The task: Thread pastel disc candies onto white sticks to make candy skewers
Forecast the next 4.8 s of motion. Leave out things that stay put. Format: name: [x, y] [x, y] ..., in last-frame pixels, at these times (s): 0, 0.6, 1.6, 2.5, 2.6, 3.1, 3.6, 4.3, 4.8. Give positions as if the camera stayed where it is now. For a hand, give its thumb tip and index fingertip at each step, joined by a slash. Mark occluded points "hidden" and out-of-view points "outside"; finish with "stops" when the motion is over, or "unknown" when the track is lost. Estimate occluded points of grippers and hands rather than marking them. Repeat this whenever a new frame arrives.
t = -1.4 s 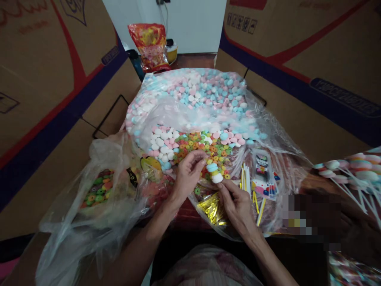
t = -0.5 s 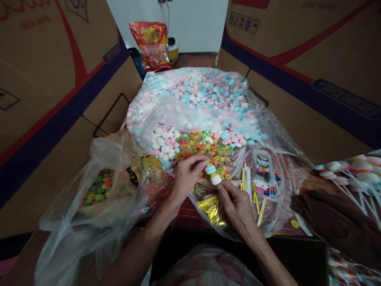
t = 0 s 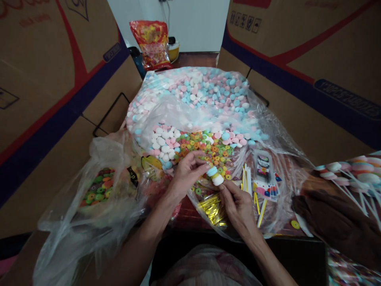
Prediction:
white, yellow and blue candy skewer: [215, 176] [210, 171] [217, 169] [214, 170] [213, 170] [213, 169] [214, 169] [224, 166] [229, 165]
yellow ring candy: [210, 166] [205, 160] [214, 159] [209, 159] [209, 159] [208, 158] [210, 158] [222, 154] [228, 153]
left hand: [211, 165]/[207, 156] [207, 155]/[208, 157] [199, 149]/[202, 144] [181, 143]/[184, 137] [182, 140]/[185, 134] [188, 141]/[190, 135] [201, 144]/[202, 140] [215, 134]/[220, 131] [221, 138]/[227, 136]
right hand: [221, 186]/[217, 193] [216, 185]/[209, 184] [221, 182]/[217, 191] [218, 183]/[215, 191] [218, 183]/[215, 192] [217, 184]/[216, 194] [218, 183]/[215, 190] [227, 179]/[223, 191] [230, 179]/[227, 191]

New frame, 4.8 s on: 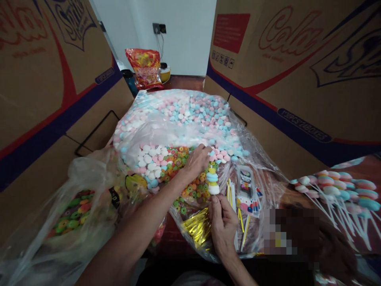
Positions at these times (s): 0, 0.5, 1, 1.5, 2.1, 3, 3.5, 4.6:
white, yellow and blue candy skewer: [213, 184] [215, 186] [216, 187] [219, 187] [217, 187] [214, 187] [210, 187] [195, 191]
yellow ring candy: [212, 171] [214, 171] [216, 171] [218, 171] [217, 171] [213, 171] [209, 171] [194, 179]
pale blue and pink disc candy: hidden [196, 182] [200, 178] [202, 180] hidden hidden [195, 175] [193, 174]
left hand: [207, 156]/[212, 153] [190, 178]/[196, 179] [199, 179]/[204, 174] [202, 182]/[206, 183] [204, 188]/[208, 187] [203, 197]/[209, 196] [194, 174]/[197, 169] [189, 175]/[194, 171]
right hand: [214, 198]/[212, 210] [216, 198]/[212, 207] [217, 199]/[214, 210] [219, 198]/[215, 209] [218, 198]/[213, 207] [216, 198]/[213, 208] [212, 200]/[209, 209] [202, 204]/[201, 214]

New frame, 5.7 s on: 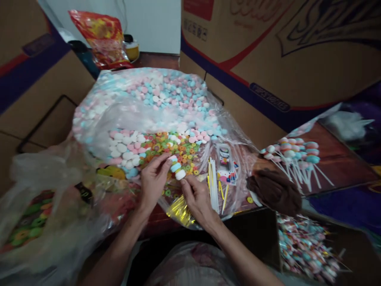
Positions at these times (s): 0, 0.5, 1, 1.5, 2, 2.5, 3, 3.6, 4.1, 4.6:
white, yellow and blue candy skewer: [178, 171] [263, 146] [277, 154] [271, 152] stops
pale blue and pink disc candy: [173, 159] [262, 134] hidden hidden hidden hidden hidden hidden hidden hidden
large clear plastic bag of candies: [160, 127] [160, 127] [160, 127] [160, 127] [160, 127] [160, 127] [160, 127] [160, 127] [160, 127] [165, 113]
left hand: [171, 160]/[171, 153] [175, 164]/[176, 158] [176, 164]/[178, 159] [175, 166]/[180, 160] [176, 166]/[181, 161] [176, 166]/[181, 161] [183, 159]/[189, 156] [203, 122]/[198, 110] [195, 124]/[192, 121] [210, 118]/[210, 117]
right hand: [184, 181]/[182, 190] [270, 161]/[262, 168] [289, 154]/[288, 154] [210, 170]/[209, 170] [212, 176]/[206, 170] [218, 179]/[213, 164] [213, 169]/[214, 167] [214, 170]/[211, 170] stops

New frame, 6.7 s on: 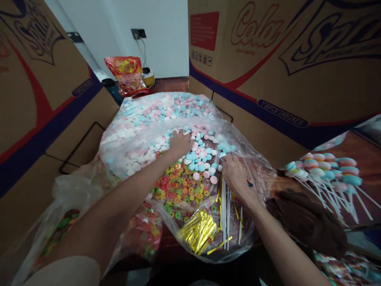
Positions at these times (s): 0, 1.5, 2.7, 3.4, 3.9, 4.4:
white skewer stick: hidden hidden [217, 204] [209, 214] [212, 213] [216, 213]
pink disc candy: hidden hidden [209, 192] [203, 203] [209, 211] [212, 206]
left hand: [197, 142]/[194, 141] [193, 195]/[198, 189] [210, 196]/[212, 190] [203, 205]/[208, 198] [200, 221]/[213, 209] [199, 197]/[202, 193]
right hand: [228, 163]/[224, 163] [230, 176]/[229, 180] [226, 218]/[219, 216] [214, 221]/[212, 234] [210, 215]/[209, 227] [217, 215]/[212, 218]

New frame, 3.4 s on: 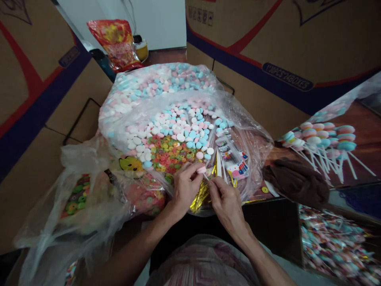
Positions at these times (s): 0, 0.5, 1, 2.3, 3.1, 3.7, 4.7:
white skewer stick: [206, 177] [209, 177] [212, 177] [206, 178] [199, 169] [227, 172] [224, 174]
pink disc candy: [201, 169] [206, 175] [210, 171] [202, 172] [205, 176] [226, 167] [221, 168]
green ring candy: hidden hidden hidden [194, 161] [201, 172] [224, 162] [218, 163]
left hand: [201, 170]/[206, 165] [198, 183]/[210, 172] [197, 165]/[200, 163] [194, 162]/[194, 155] [202, 171]/[195, 160] [206, 156]/[209, 155] [206, 153]/[209, 145]
right hand: [211, 182]/[209, 192] [207, 177]/[206, 188] [214, 178]/[209, 181] [209, 180]/[204, 181] [209, 180]/[205, 187] [228, 173]/[226, 183] [224, 176]/[218, 176]

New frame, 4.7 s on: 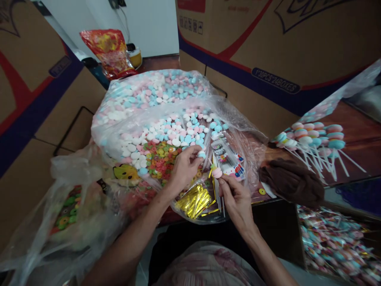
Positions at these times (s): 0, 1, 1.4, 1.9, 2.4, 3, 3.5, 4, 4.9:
white skewer stick: [220, 178] [210, 181] [207, 179] [223, 179] [220, 182] [221, 182] [223, 184] [222, 186] [219, 184]
pink disc candy: [217, 172] [207, 176] [204, 175] [220, 173] [217, 176] [218, 177] [220, 179] [218, 181] [215, 179]
green ring candy: [214, 168] [204, 172] [210, 171] [218, 169] [214, 172] [215, 173] [216, 175] [215, 177] [212, 175]
blue and white disc candy: [202, 155] [200, 165] [201, 169] [215, 165] [211, 167] [212, 168] [213, 170] [212, 172] [208, 171]
left hand: [202, 158]/[204, 150] [198, 168]/[203, 163] [199, 171]/[206, 166] [199, 175]/[202, 176] [198, 173]/[203, 165] [199, 172]/[204, 167] [199, 171]/[204, 171] [201, 172]/[205, 172] [204, 167]/[203, 167]
right hand: [221, 181]/[215, 180] [210, 182]/[209, 189] [207, 179]/[207, 189] [223, 178]/[224, 190] [220, 182]/[220, 192] [221, 183]/[220, 191] [223, 185]/[220, 191] [222, 186]/[219, 192] [219, 185]/[216, 191]

